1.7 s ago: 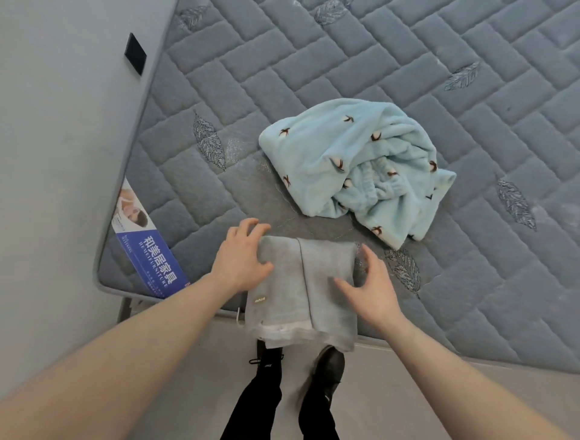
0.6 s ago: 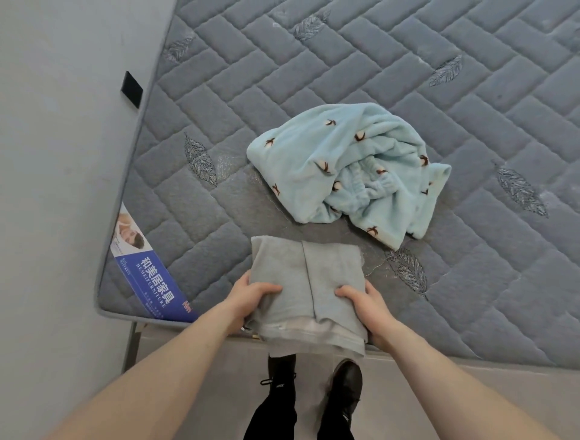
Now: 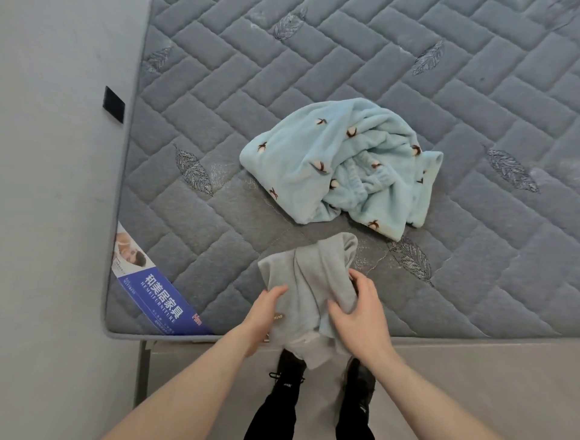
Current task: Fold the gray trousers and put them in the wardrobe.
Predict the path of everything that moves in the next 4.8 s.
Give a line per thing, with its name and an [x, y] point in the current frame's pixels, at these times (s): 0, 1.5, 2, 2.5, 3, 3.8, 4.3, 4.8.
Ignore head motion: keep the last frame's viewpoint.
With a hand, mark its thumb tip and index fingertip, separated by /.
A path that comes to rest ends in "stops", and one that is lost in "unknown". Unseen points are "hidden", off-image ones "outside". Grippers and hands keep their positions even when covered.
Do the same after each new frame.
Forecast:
gray trousers: [310, 290] outside hidden hidden hidden hidden hidden hidden

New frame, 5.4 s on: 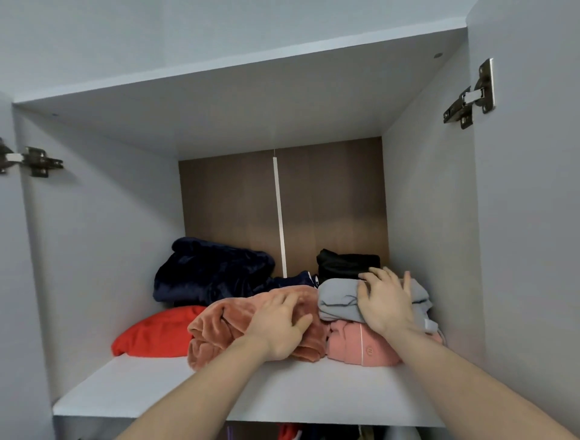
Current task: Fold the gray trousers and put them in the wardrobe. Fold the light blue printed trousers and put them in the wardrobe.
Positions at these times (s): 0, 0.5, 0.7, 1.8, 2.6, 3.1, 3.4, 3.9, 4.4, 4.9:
gray trousers: [358, 300] [372, 311] [372, 311] hidden hidden hidden hidden hidden hidden hidden
left hand: [308, 313]/[299, 290] [133, 412]/[141, 358] outside/[54, 421] unknown
right hand: [362, 283]/[358, 277] [261, 331]/[264, 309] [180, 388]/[179, 359] unknown

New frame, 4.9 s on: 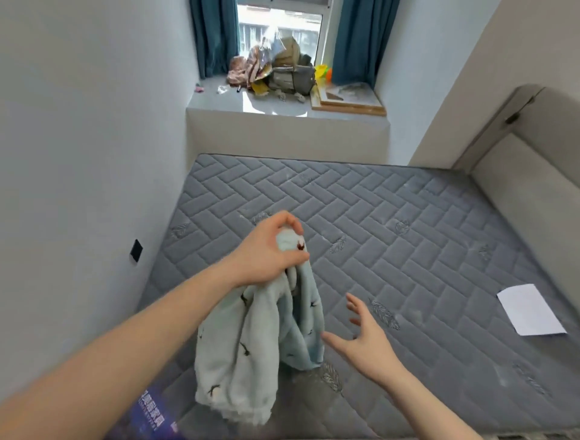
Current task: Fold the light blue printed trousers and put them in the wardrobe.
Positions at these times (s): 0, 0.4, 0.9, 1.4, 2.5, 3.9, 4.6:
light blue printed trousers: [258, 327] [253, 299] [301, 242] [261, 271] [307, 291] [258, 312] [273, 318]
left hand: [306, 256]/[300, 237] [296, 202]/[291, 142] [231, 245]/[222, 258] [323, 160]/[323, 190] [200, 194]/[206, 183] [258, 264]/[271, 197] [263, 207]/[276, 205]
right hand: [319, 335]/[343, 292] [346, 260]/[328, 255] [413, 166]/[402, 170] [262, 338]/[282, 286] [415, 260]/[426, 265] [301, 201]/[288, 213] [324, 350]/[325, 347]

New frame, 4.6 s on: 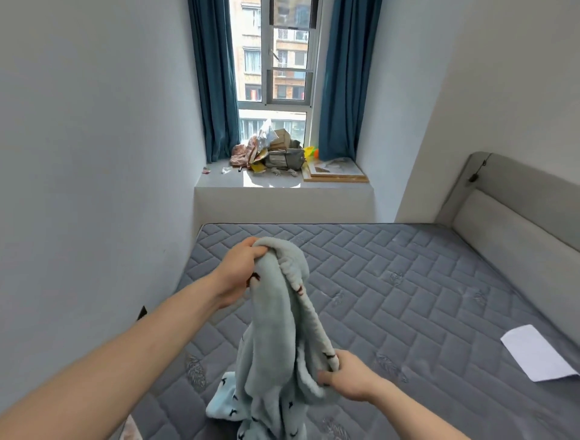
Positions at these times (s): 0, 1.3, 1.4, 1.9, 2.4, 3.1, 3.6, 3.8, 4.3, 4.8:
light blue printed trousers: [276, 349] [301, 116] [304, 85] [316, 212] [294, 373] [295, 401] [293, 399] [293, 401] [299, 394] [331, 380]
left hand: [265, 250]/[274, 248] [226, 1]/outside outside [252, 203]/[250, 209] outside/[245, 434] outside outside outside outside/[276, 430] outside/[358, 424]
right hand: [322, 375]/[323, 374] [400, 42]/[390, 34] [409, 8]/outside [376, 215]/[375, 217] [364, 437]/[356, 435] outside outside outside outside outside/[381, 435]

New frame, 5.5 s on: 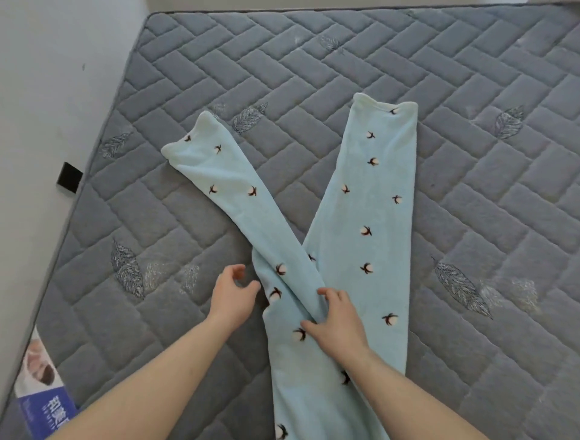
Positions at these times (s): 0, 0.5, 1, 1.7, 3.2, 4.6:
light blue printed trousers: [326, 290] [337, 267] [355, 250] [355, 215] [355, 209] [360, 285]
left hand: [257, 280]/[245, 265] [305, 196]/[278, 178] [331, 216]/[326, 198] [295, 225]/[262, 182] [296, 225]/[263, 173] [350, 211]/[348, 191]
right hand: [301, 319]/[317, 289] [353, 295]/[345, 293] [408, 288]/[415, 272] [356, 151]/[350, 155] [388, 132]/[395, 121] [402, 222]/[422, 203]

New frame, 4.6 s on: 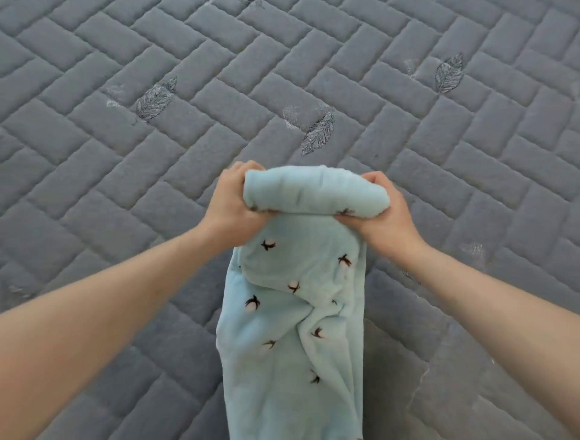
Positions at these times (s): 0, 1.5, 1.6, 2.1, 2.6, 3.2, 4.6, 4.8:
light blue printed trousers: [295, 295] outside outside outside outside outside hidden hidden
left hand: [275, 208]/[268, 184] outside/[281, 431] outside outside outside outside unknown
right hand: [336, 213]/[355, 187] outside/[357, 431] outside outside outside outside unknown

